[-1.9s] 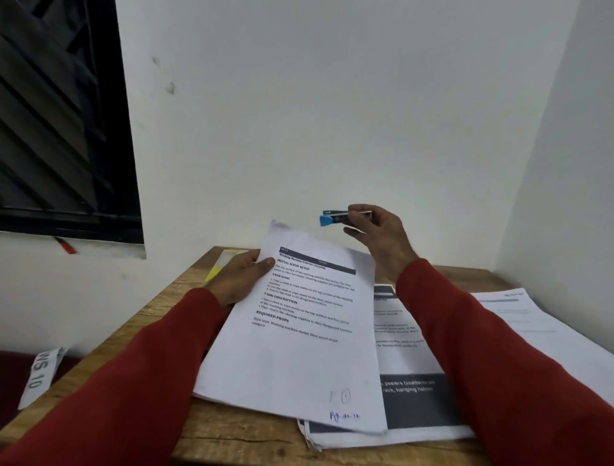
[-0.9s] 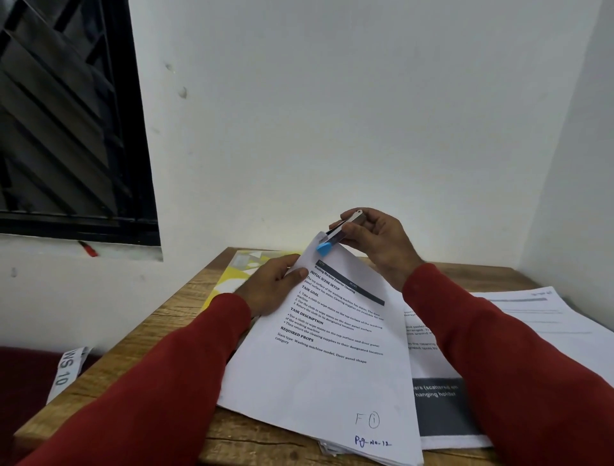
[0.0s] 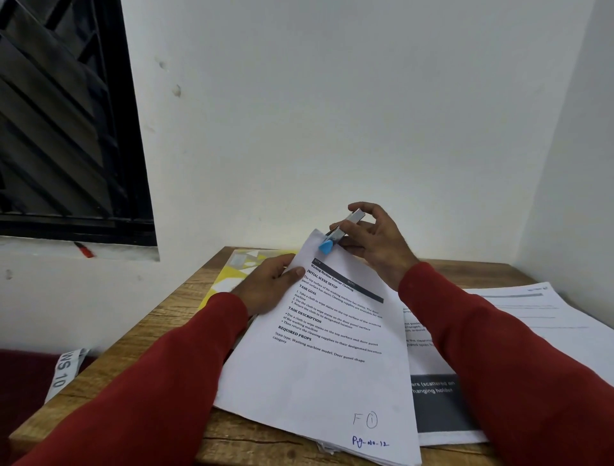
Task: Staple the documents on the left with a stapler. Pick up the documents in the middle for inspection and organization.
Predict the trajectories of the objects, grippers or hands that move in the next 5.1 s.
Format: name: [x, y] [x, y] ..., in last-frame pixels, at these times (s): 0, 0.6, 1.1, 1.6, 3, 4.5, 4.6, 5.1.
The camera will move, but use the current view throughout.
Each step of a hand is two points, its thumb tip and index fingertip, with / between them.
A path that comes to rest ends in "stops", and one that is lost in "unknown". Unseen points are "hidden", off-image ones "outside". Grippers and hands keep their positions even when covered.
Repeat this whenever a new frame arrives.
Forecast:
white document stack with handwritten F1: [324, 349] [324, 351] [325, 353] [325, 352] [325, 358] [197, 354] [196, 351] [169, 344]
small blue and silver stapler: [342, 230] [378, 232] [357, 217] [340, 226] [335, 234] [379, 219] [382, 221] [440, 262]
left hand: [303, 267]/[310, 268] [303, 269]/[311, 271] [303, 271]/[311, 271] [303, 271]/[310, 272] [308, 276]/[316, 276] [173, 290]/[176, 284] [170, 293]/[164, 280] [315, 283]/[277, 300]
right hand: [340, 226]/[346, 212] [383, 232]/[382, 228] [356, 214]/[353, 211] [333, 228]/[334, 215] [329, 239]/[330, 229] [372, 213]/[370, 215] [376, 215]/[374, 217] [432, 253]/[430, 270]

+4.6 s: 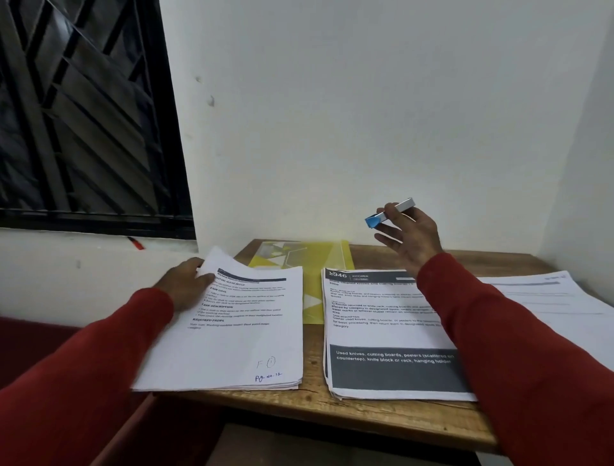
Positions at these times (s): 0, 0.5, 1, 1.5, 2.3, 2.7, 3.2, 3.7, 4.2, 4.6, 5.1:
white document stack with handwritten F1: [233, 325] [208, 315] stops
small blue and silver stapler: [390, 212] [450, 250] [440, 282] [440, 282] [439, 281] [439, 281] [439, 281] hidden hidden hidden hidden
document stack with dark bands, headed Kitchen: [390, 329] [390, 329] [416, 321] [388, 239] [408, 196] [391, 200] [386, 151] hidden hidden hidden hidden
left hand: [211, 277]/[205, 266] [333, 270]/[300, 285] [348, 271]/[333, 264] [318, 211]/[305, 205] [339, 192]/[322, 184] [337, 194]/[328, 190] [325, 165]/[317, 162] [363, 184]/[340, 171] [369, 140]/[341, 97] [371, 132]/[344, 109] [365, 143]/[337, 112]
right hand: [388, 207]/[386, 209] [444, 242]/[444, 259] [429, 276]/[443, 296] [395, 210]/[399, 200] [422, 195]/[433, 181] [416, 194]/[422, 182] [411, 197]/[416, 185] [467, 204]/[480, 184] [491, 172]/[511, 153] [496, 132]/[512, 102] [409, 152]/[412, 96]

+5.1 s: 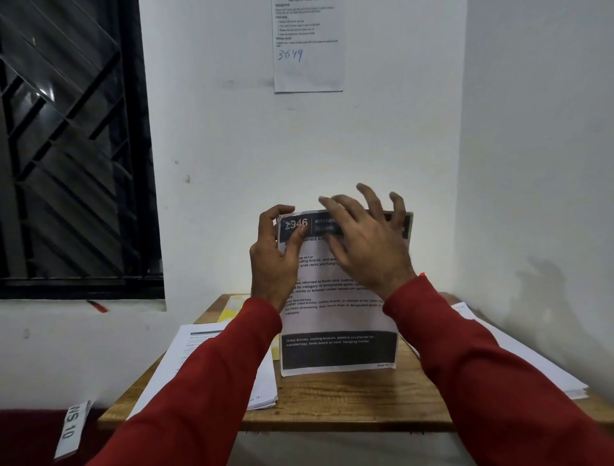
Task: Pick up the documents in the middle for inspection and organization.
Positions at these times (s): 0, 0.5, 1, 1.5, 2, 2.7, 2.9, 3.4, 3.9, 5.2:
document stack with dark bands, headed Kitchen: [340, 293] [340, 295] [340, 291] [343, 289] [337, 311] [329, 331] [330, 331] [325, 328] [329, 329] [330, 336]
left hand: [305, 227]/[287, 210] [301, 229]/[299, 219] [303, 228]/[300, 223] [298, 217]/[296, 216] [297, 278]/[303, 279] [292, 307]/[297, 305] [294, 309]/[297, 305] [292, 307]/[293, 301] [294, 306]/[295, 301] [296, 311]/[299, 305]
right hand: [332, 232]/[331, 200] [314, 234]/[305, 203] [380, 223]/[375, 205] [380, 241]/[372, 240] [370, 274]/[363, 275] [353, 302]/[348, 299] [351, 300]/[347, 297] [356, 296]/[346, 301] [355, 301]/[348, 303] [360, 298]/[353, 299]

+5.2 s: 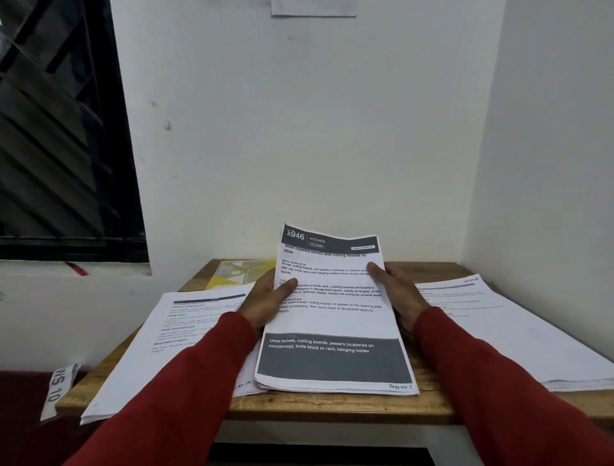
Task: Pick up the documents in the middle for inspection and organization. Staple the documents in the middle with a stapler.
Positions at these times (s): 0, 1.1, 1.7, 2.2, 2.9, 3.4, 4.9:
small blue and silver stapler: hidden [402, 291] [402, 291] [402, 291] [402, 291] [402, 291] [391, 235]
document stack with dark bands, headed Kitchen: [332, 309] [312, 298] [321, 306] [343, 235] [343, 249] [313, 293] [338, 336]
left hand: [295, 281]/[298, 274] [272, 272]/[274, 265] [280, 272]/[285, 265] [307, 220]/[301, 203] [302, 247]/[304, 238] [282, 283]/[285, 277] [311, 308]/[317, 307]
right hand: [368, 268]/[359, 269] [390, 279]/[389, 270] [376, 253]/[363, 261] [372, 229]/[378, 215] [376, 252]/[378, 236] [378, 258]/[381, 254] [376, 254]/[387, 243]

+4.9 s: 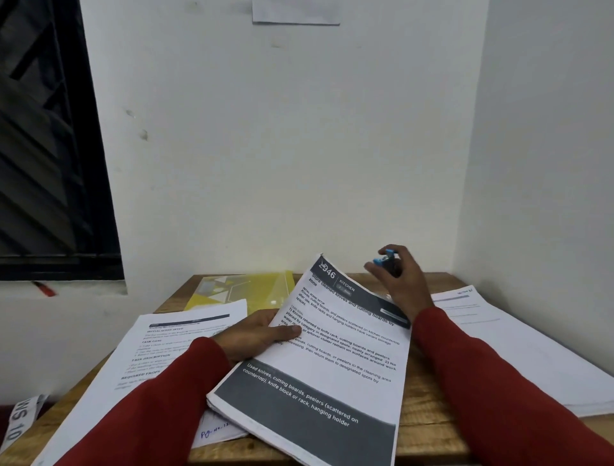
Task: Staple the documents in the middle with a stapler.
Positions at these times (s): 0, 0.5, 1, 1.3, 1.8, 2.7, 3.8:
small blue and silver stapler: [388, 261] [394, 267] [375, 263] [357, 264] [330, 265] [330, 270] [320, 275]
right hand: [367, 268]/[378, 256] [374, 266]/[382, 259] [367, 271]/[372, 258] [362, 248]/[363, 268] [342, 262]/[342, 267] [343, 271]/[341, 267] [332, 275]/[342, 275]

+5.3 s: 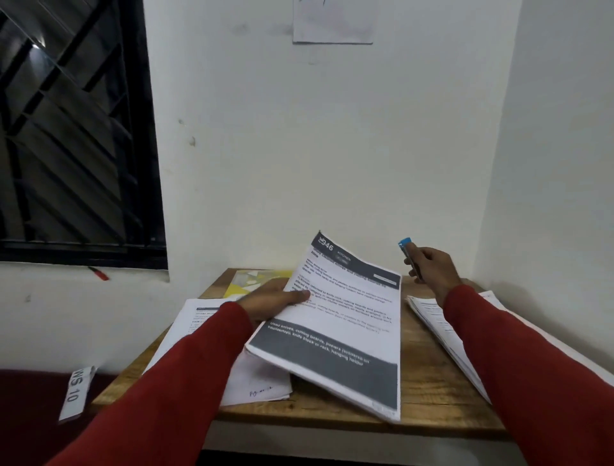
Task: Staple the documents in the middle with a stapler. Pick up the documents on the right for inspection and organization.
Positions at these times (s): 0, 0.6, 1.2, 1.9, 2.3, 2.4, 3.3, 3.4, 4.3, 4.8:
small blue and silver stapler: [411, 256] [363, 285] [353, 304] [365, 308] [365, 308] [365, 308] hidden hidden hidden hidden
document stack with dark bands, headed Kitchen: [338, 322] [231, 341] [230, 343] [219, 344] stops
white document stack with thin gray header: [456, 341] [456, 341] [456, 341] [456, 341] [503, 350] [500, 349] [451, 231] [439, 275] [448, 279] [447, 280]
left hand: [307, 294]/[312, 294] [196, 328]/[185, 310] [196, 327]/[186, 316] [362, 314]/[357, 307] [429, 314]/[435, 315] [435, 313]/[435, 316] [380, 218]/[372, 203] [376, 230]/[366, 220] [378, 239]/[369, 223] [380, 239]/[371, 221]
right hand: [408, 243]/[403, 256] [358, 281]/[361, 290] [350, 305]/[354, 307] [466, 296]/[479, 293] [492, 326]/[517, 323] [489, 324]/[512, 320] [457, 235]/[461, 213] [450, 239]/[457, 221] [372, 206]/[371, 167] [359, 197]/[363, 177]

